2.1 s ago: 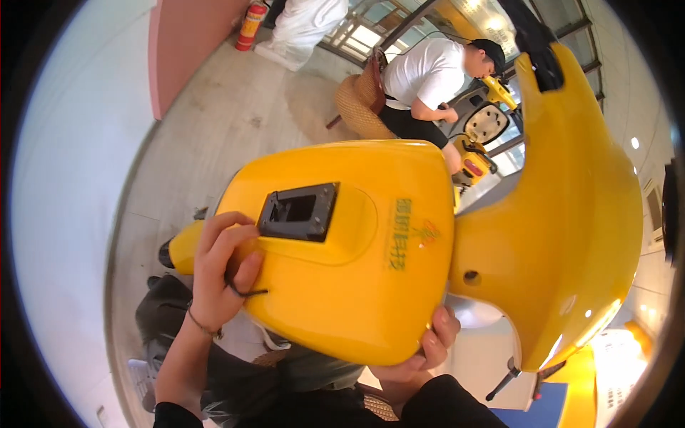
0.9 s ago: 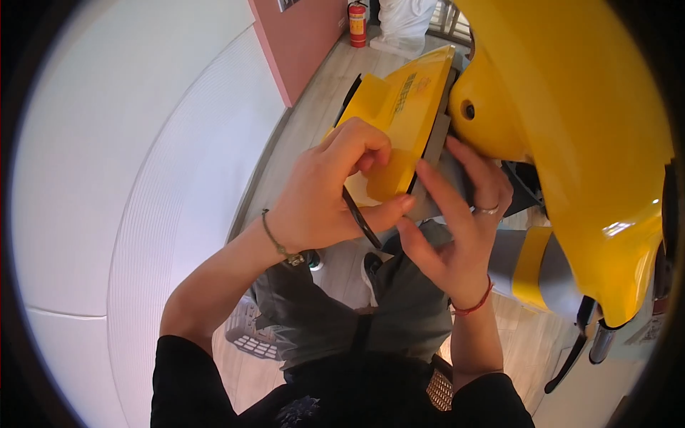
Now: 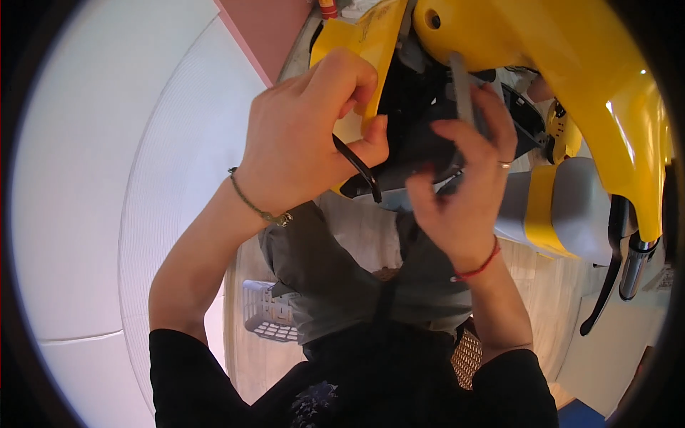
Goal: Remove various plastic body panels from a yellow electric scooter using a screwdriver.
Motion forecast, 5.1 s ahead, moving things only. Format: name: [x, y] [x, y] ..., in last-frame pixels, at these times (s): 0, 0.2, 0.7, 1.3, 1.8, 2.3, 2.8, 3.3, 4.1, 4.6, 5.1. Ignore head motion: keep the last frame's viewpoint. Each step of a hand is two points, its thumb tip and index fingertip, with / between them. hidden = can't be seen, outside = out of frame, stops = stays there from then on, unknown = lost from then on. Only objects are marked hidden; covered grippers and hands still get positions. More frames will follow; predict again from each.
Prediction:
black L-shaped hex key: [359, 167] [349, 168] [353, 172] [369, 218] [368, 213] [364, 206] [370, 221] [355, 242] [383, 262] [371, 270] [333, 303]
gray inner leg shield panel: [433, 144] [446, 139] [469, 140] [427, 137] [402, 172] [396, 161] [394, 187] [453, 125] stops
red-handled screwdriver: hidden hidden hidden hidden [432, 179] [432, 179] hidden hidden hidden hidden [463, 172]
hex key set in red holder: hidden hidden hidden hidden [512, 190] hidden hidden hidden [454, 172] [470, 170] [463, 169]
left hand: [369, 122]/[360, 90] [358, 120]/[353, 89] [365, 122]/[359, 100] [381, 186]/[378, 164] [381, 199]/[377, 185] [373, 193]/[368, 184] [379, 202]/[374, 197] [361, 220]/[358, 205] [384, 265]/[385, 264] [371, 273]/[374, 267] [333, 306]/[333, 295]
right hand: [438, 158]/[443, 122] [488, 167]/[498, 128] [508, 160]/[513, 126] [470, 137]/[476, 96] [418, 251]/[424, 234] [465, 239]/[467, 229] [464, 302]/[462, 304] [491, 328]/[486, 330] [443, 177]/[444, 163] [444, 168]/[446, 164] [456, 180]/[467, 168]

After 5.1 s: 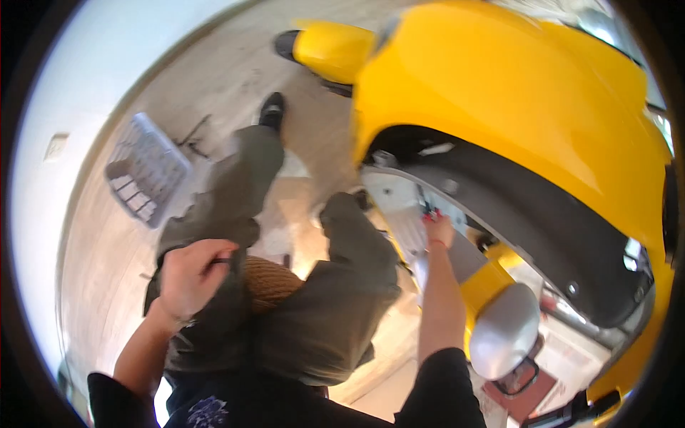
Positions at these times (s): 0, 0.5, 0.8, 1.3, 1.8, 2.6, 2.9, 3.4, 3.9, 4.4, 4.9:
black L-shaped hex key: [223, 260] [251, 264] [266, 275] hidden hidden hidden hidden [172, 253] [181, 264] stops
red-handled screwdriver: [427, 212] [432, 254] [425, 312] [198, 215] [170, 198] [192, 204] hidden hidden hidden hidden hidden
hex key set in red holder: [435, 213] [428, 270] [399, 330] [143, 233] [153, 184] [191, 188] [166, 183] hidden hidden hidden hidden
gray ribbed footboard cover: [412, 219] [412, 219] [412, 219] [412, 219] [412, 219] [412, 219] [412, 219] [412, 219] [412, 219] [434, 213] [445, 219]
left hand: [219, 264]/[229, 250] [242, 263]/[245, 246] [268, 289]/[272, 259] [141, 257]/[143, 223] [150, 182]/[158, 179] [188, 193]/[181, 202] [151, 199]/[156, 200] [179, 248]/[174, 245] [189, 261]/[182, 254] [188, 258]/[181, 252] [187, 256]/[180, 251]
right hand: [423, 217]/[441, 218] [424, 257]/[422, 265] [406, 335]/[392, 328] [136, 285]/[139, 246] [149, 243]/[155, 203] [290, 308]/[299, 286] [332, 297]/[338, 283] [400, 265]/[398, 265] [409, 250]/[398, 245] [427, 245]/[419, 244] [436, 240]/[436, 237]

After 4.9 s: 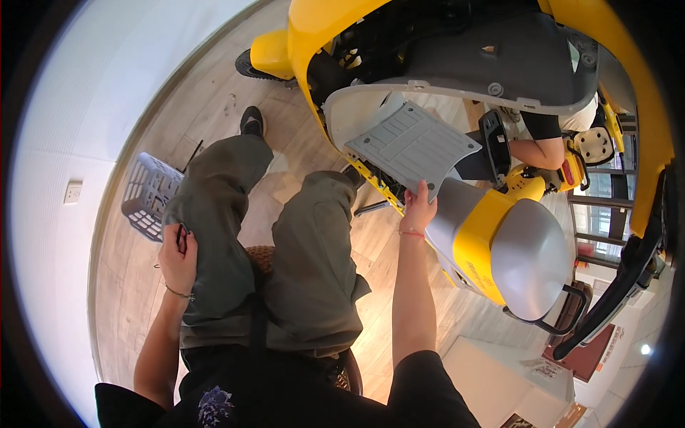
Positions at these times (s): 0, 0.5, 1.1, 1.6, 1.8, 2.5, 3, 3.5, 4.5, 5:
black L-shaped hex key: [182, 240] [181, 238] [183, 234] [182, 232] [180, 228] [184, 230] [190, 222] [210, 214] [323, 250] [332, 218]
gray ribbed footboard cover: [413, 148] [438, 191] [395, 299] [398, 273] [398, 271] [394, 261] [387, 267] stops
left hand: [188, 234]/[182, 230] [187, 233]/[181, 230] [189, 228]/[183, 226] [188, 227]/[182, 224] [188, 225]/[182, 223] [192, 234]/[186, 229] [199, 225]/[193, 220] [211, 219]/[210, 219] [313, 256]/[317, 245] [322, 226]/[324, 216]
right hand: [424, 181]/[424, 181] [480, 233]/[482, 231] [423, 302]/[432, 305] [415, 290]/[420, 282] [421, 289]/[422, 283] [406, 272]/[419, 270] [342, 294]/[345, 291] [345, 285]/[345, 281] [328, 255]/[327, 244] [335, 222]/[333, 221]

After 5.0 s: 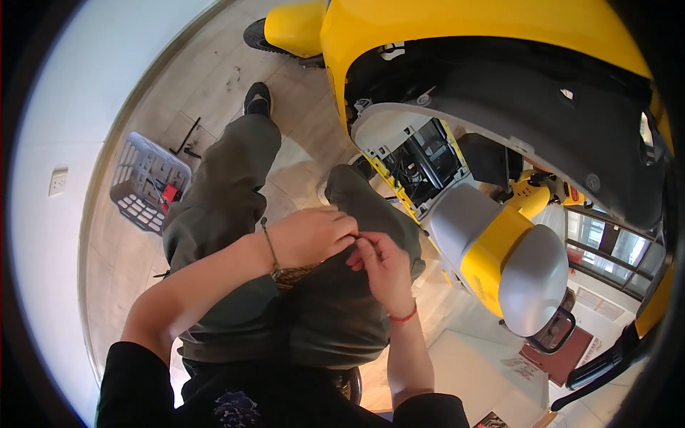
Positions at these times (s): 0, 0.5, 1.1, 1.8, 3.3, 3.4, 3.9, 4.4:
black L-shaped hex key: [356, 235] [405, 170] [366, 205] [398, 229] hidden [295, 272] hidden hidden
red-handled screwdriver: hidden hidden [139, 208] [162, 219] [128, 201] [166, 239] [359, 233] [406, 177]
left hand: [345, 244]/[348, 232] [312, 254]/[315, 242] [326, 226]/[328, 212] [152, 226]/[150, 224] [133, 205]/[141, 194] [168, 244]/[175, 227] [339, 237]/[345, 240] [257, 186]/[257, 173]
right hand: [361, 242]/[357, 238] [402, 165]/[404, 167] [380, 194]/[371, 194] [394, 226]/[396, 217] [335, 241]/[340, 229] [272, 267]/[284, 242] [375, 249]/[380, 238] [422, 177]/[424, 179]

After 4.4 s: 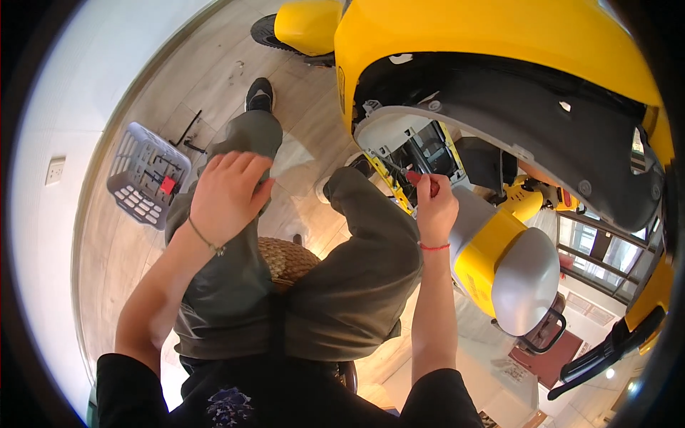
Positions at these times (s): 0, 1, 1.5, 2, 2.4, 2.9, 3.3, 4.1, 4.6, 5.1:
red-handled screwdriver: [412, 177] [411, 171] [410, 171] [402, 162] [406, 161] [403, 159] [406, 155] [407, 161] [413, 163] [405, 163]
right hand: [426, 177]/[428, 179] [426, 171]/[430, 177] [425, 171]/[428, 176] [409, 159]/[417, 164] [415, 170]/[418, 162] [407, 156]/[417, 151] [410, 154]/[423, 152] [413, 158]/[423, 154] [422, 168]/[434, 160] [414, 171]/[417, 158]

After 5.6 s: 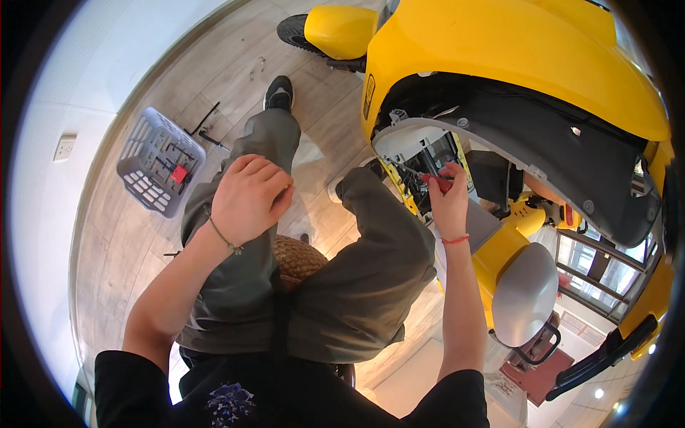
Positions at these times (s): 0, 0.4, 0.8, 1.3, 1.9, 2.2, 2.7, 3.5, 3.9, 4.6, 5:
red-handled screwdriver: [427, 179] [425, 175] [428, 181] [426, 179] [422, 185] [420, 195] [418, 197] [408, 214] [400, 218] [391, 233] [383, 245]
left hand: [286, 188]/[285, 184] [294, 185]/[293, 180] [293, 188]/[292, 185] [291, 188]/[291, 183] [376, 207]/[372, 202] [409, 176]/[411, 192] [413, 180]/[415, 192] [400, 186]/[408, 195] [394, 190]/[403, 195] [386, 195]/[388, 203] [385, 208]/[388, 215]
right hand: [435, 179]/[446, 168] [436, 172]/[446, 176] [440, 187]/[450, 179] [430, 182]/[441, 171] [425, 192]/[426, 181] [422, 200]/[422, 188] [420, 201]/[428, 187] [405, 174]/[403, 177] [388, 161]/[385, 169] [390, 162]/[394, 170] [389, 164]/[394, 164]

